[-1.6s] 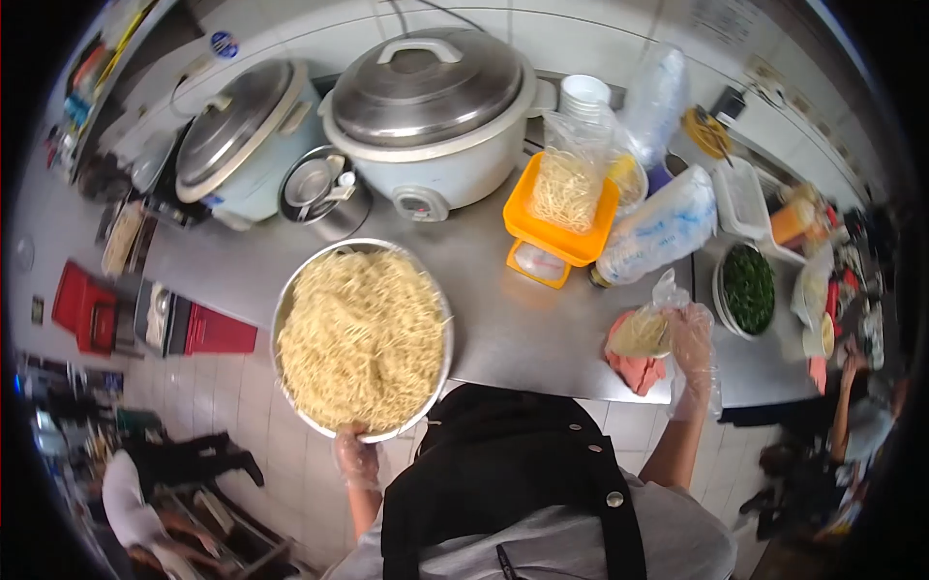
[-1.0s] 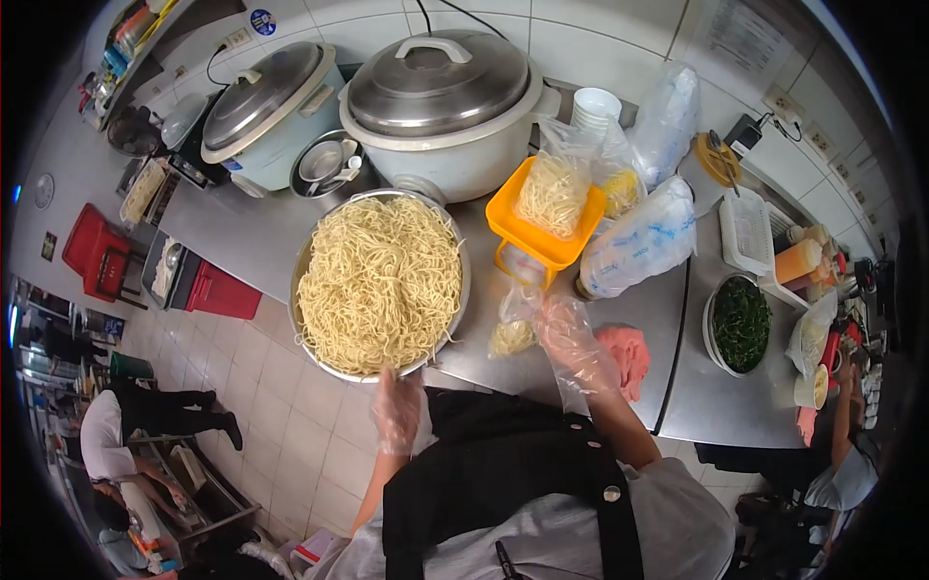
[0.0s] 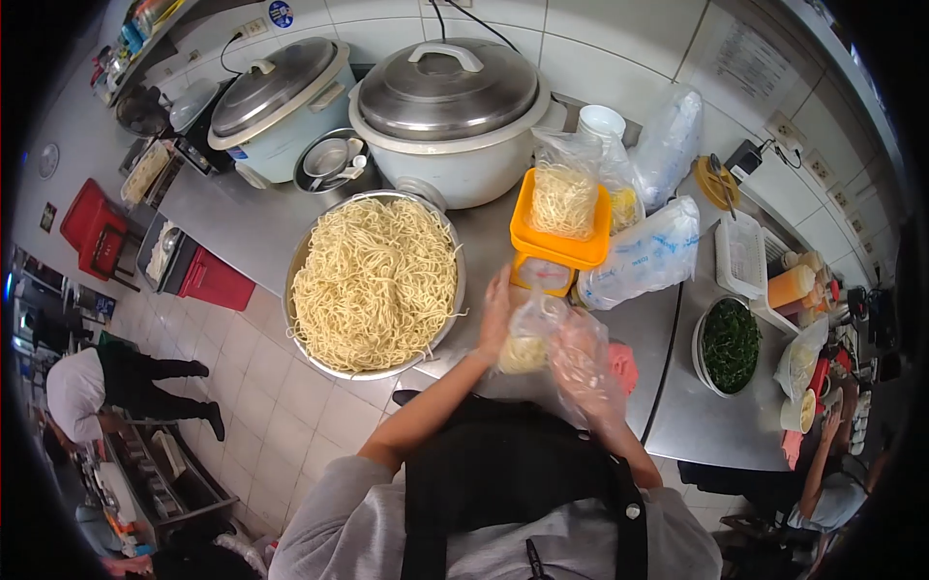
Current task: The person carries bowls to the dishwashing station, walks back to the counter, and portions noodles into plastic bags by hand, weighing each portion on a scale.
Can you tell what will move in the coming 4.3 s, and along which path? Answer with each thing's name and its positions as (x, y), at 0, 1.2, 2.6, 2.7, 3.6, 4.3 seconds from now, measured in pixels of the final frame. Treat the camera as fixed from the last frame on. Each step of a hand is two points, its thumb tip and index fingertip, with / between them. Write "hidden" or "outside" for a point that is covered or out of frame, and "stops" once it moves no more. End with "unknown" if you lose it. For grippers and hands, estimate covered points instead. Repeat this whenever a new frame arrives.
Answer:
large metal bowl of noodles: (374, 284) (360, 284) (353, 279) stops
orange kitchen scale: (556, 236) (556, 235) (556, 235) (556, 235) (550, 240) (525, 260)
small plastic bag of noodles: (527, 345) (453, 225) (466, 224) stops
larger clear plastic bag of noodles: (565, 194) (565, 194) (565, 194) (565, 194) (565, 194) (530, 214)
left hand: (531, 307)/(506, 270) (325, 359)/(329, 362) (329, 300)/(301, 260) (327, 287)/(300, 238) (454, 264)/(453, 225) (470, 241)/(455, 240)
right hand: (556, 342)/(558, 324) (463, 206)/(467, 186) (442, 322)/(435, 266) (374, 288)/(359, 238) (542, 260)/(544, 245) (546, 140)/(552, 137)

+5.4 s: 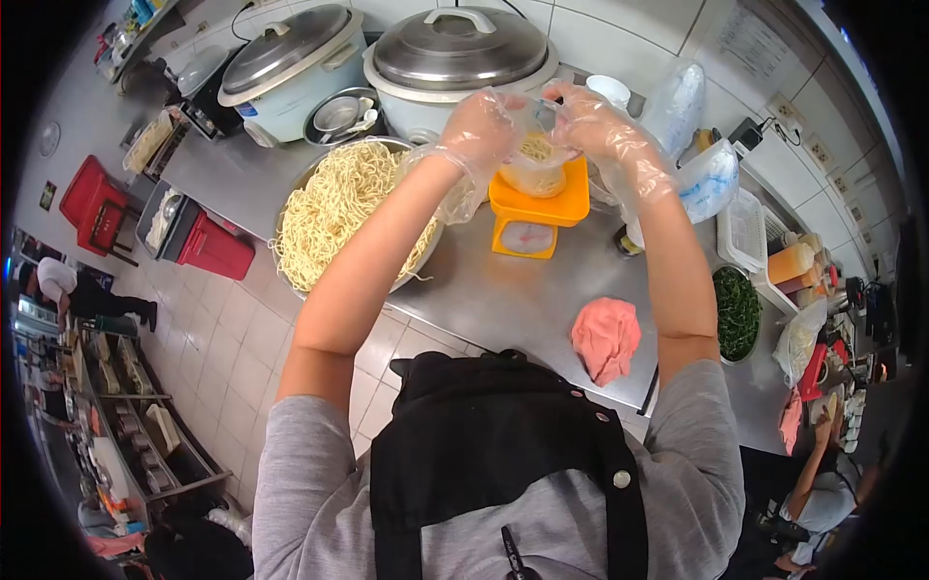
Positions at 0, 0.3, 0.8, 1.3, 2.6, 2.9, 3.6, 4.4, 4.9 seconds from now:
larger clear plastic bag of noodles: (534, 157) (538, 156) (547, 151) (547, 151) (547, 151) (547, 151) (536, 150) (520, 161) (504, 171)
handful of noodles: hidden hidden hidden (315, 182) (237, 70) (339, 35) (578, 34) hidden hidden
left hand: (514, 127)/(522, 103) (528, 137)/(524, 117) (361, 122)/(349, 76) (307, 179)/(311, 131) (319, 171)/(316, 158) (327, 192)/(335, 180) (538, 131)/(546, 106) (510, 141)/(528, 110) (333, 182)/(346, 140)
right hand: (554, 118)/(557, 89) (557, 129)/(554, 98) (402, 161)/(392, 115) (315, 190)/(306, 174) unknown

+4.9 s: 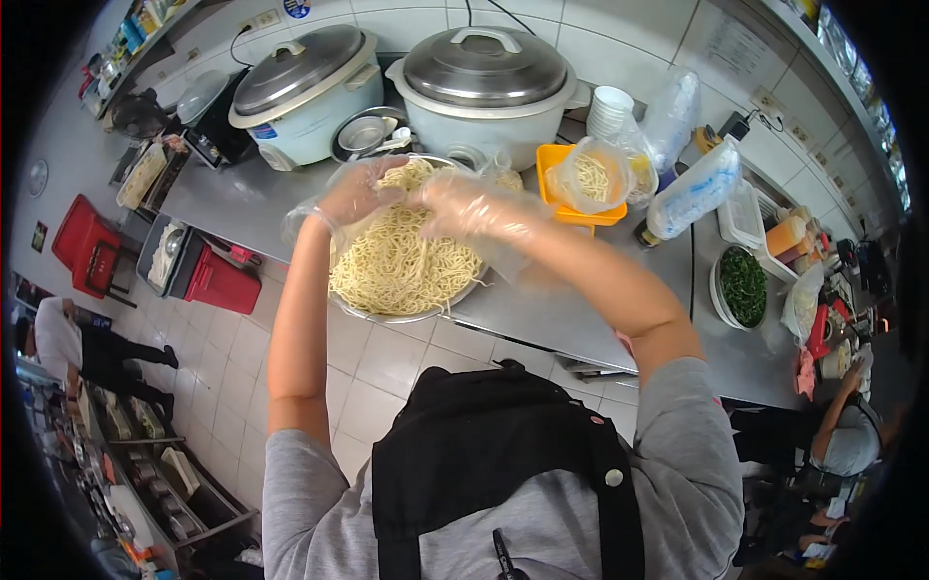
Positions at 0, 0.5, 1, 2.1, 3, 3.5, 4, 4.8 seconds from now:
larger clear plastic bag of noodles: (589, 175) (589, 175) (586, 168) (567, 169) (567, 169) (574, 173) stops
handful of noodles: hidden hidden hidden (411, 202) (450, 52) (595, 35) (604, 65) hidden
left hand: (403, 194)/(408, 153) (405, 244)/(406, 212) (423, 225)/(423, 198) (422, 224)/(401, 185) (444, 187)/(449, 138) (578, 137)/(568, 138) (576, 124)/(589, 120) (568, 126)/(583, 113)
right hand: (429, 223)/(424, 206) (481, 197)/(469, 158) (596, 143)/(597, 132) (425, 186)/(409, 166) outside outside (620, 7)/outside (594, 154)/(585, 147)

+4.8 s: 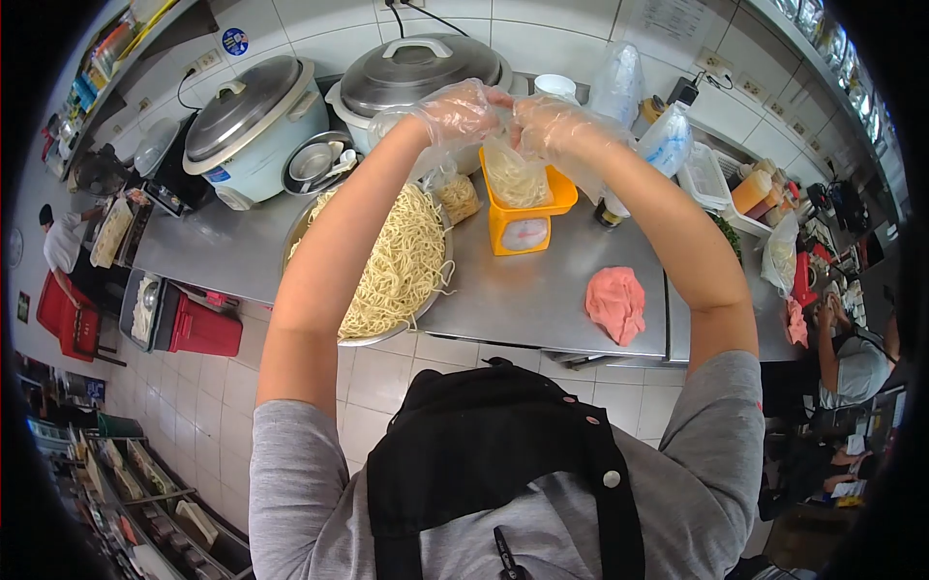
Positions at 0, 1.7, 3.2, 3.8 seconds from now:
left hand: (498, 123)/(514, 106) (375, 149)/(382, 116) (328, 228)/(309, 216) (351, 256)/(321, 246)
right hand: (532, 145)/(523, 140) outside (569, 113)/(559, 75) (559, 137)/(553, 85)

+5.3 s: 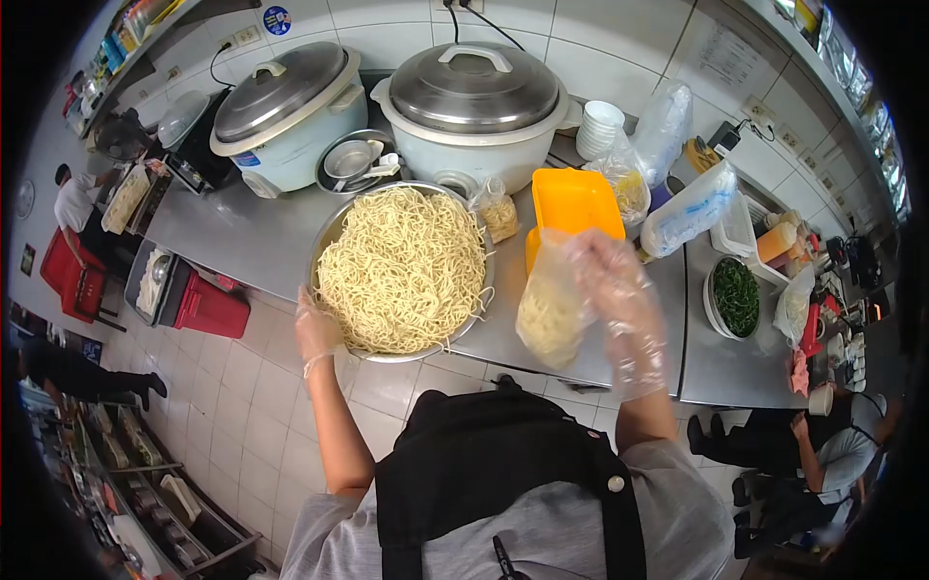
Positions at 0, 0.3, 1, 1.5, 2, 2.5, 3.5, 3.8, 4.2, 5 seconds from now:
orange kitchen scale: (575, 217) (575, 217) (575, 217) (582, 220) (629, 234) stops
larger clear plastic bag of noodles: (553, 309) (512, 290) (498, 234) (498, 234) (503, 235) (498, 232) stops
left hand: (320, 306)/(302, 282) (309, 292)/(298, 271) (293, 284)/(274, 266) (412, 234)/(395, 206) (489, 206)/(485, 207) (461, 173)/(454, 177) (349, 321)/(312, 256) (362, 287)/(333, 255) (368, 312)/(338, 253) (346, 301)/(312, 251)
right hand: (578, 244)/(573, 256) (537, 266)/(534, 271) (518, 276)/(544, 251) (546, 241)/(570, 218) (576, 286)/(582, 274) (521, 174)/(528, 176) (406, 298)/(381, 268) (370, 230)/(354, 213) (568, 195)/(565, 156) (780, 144)/(783, 135)

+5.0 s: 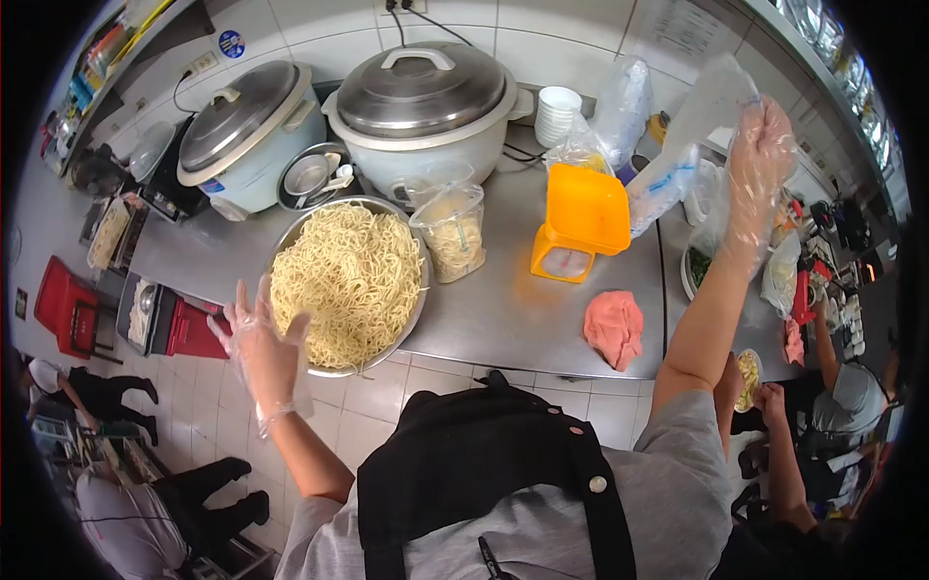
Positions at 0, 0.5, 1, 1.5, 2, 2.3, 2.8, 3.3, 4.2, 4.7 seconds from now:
empty clear plastic bag: (711, 113) (381, 232) (293, 273) (218, 286) (217, 311) (223, 302) (258, 264) (247, 265) (271, 244) (285, 255)
large handful of noodles: hidden hidden hidden hidden (299, 286) (253, 252) (224, 221) (320, 250) (323, 257) (313, 266)
left hand: (301, 318)/(264, 275) (388, 328)/(346, 292) (296, 309)/(285, 310) (208, 310)/(207, 301) (220, 333)/(201, 313) (235, 320)/(208, 302) (278, 293)/(247, 266) (272, 305)/(236, 266) (284, 268)/(274, 220) (290, 261)/(270, 212)
right hand: (737, 106)/(741, 97) (391, 137)/(390, 146) (333, 310)/(321, 258) (265, 262)/(257, 233) (311, 297)/(285, 266) (241, 246)/(229, 209) (200, 185)/(185, 136) (302, 242)/(294, 209) (301, 235)/(310, 230) (283, 253)/(281, 241)

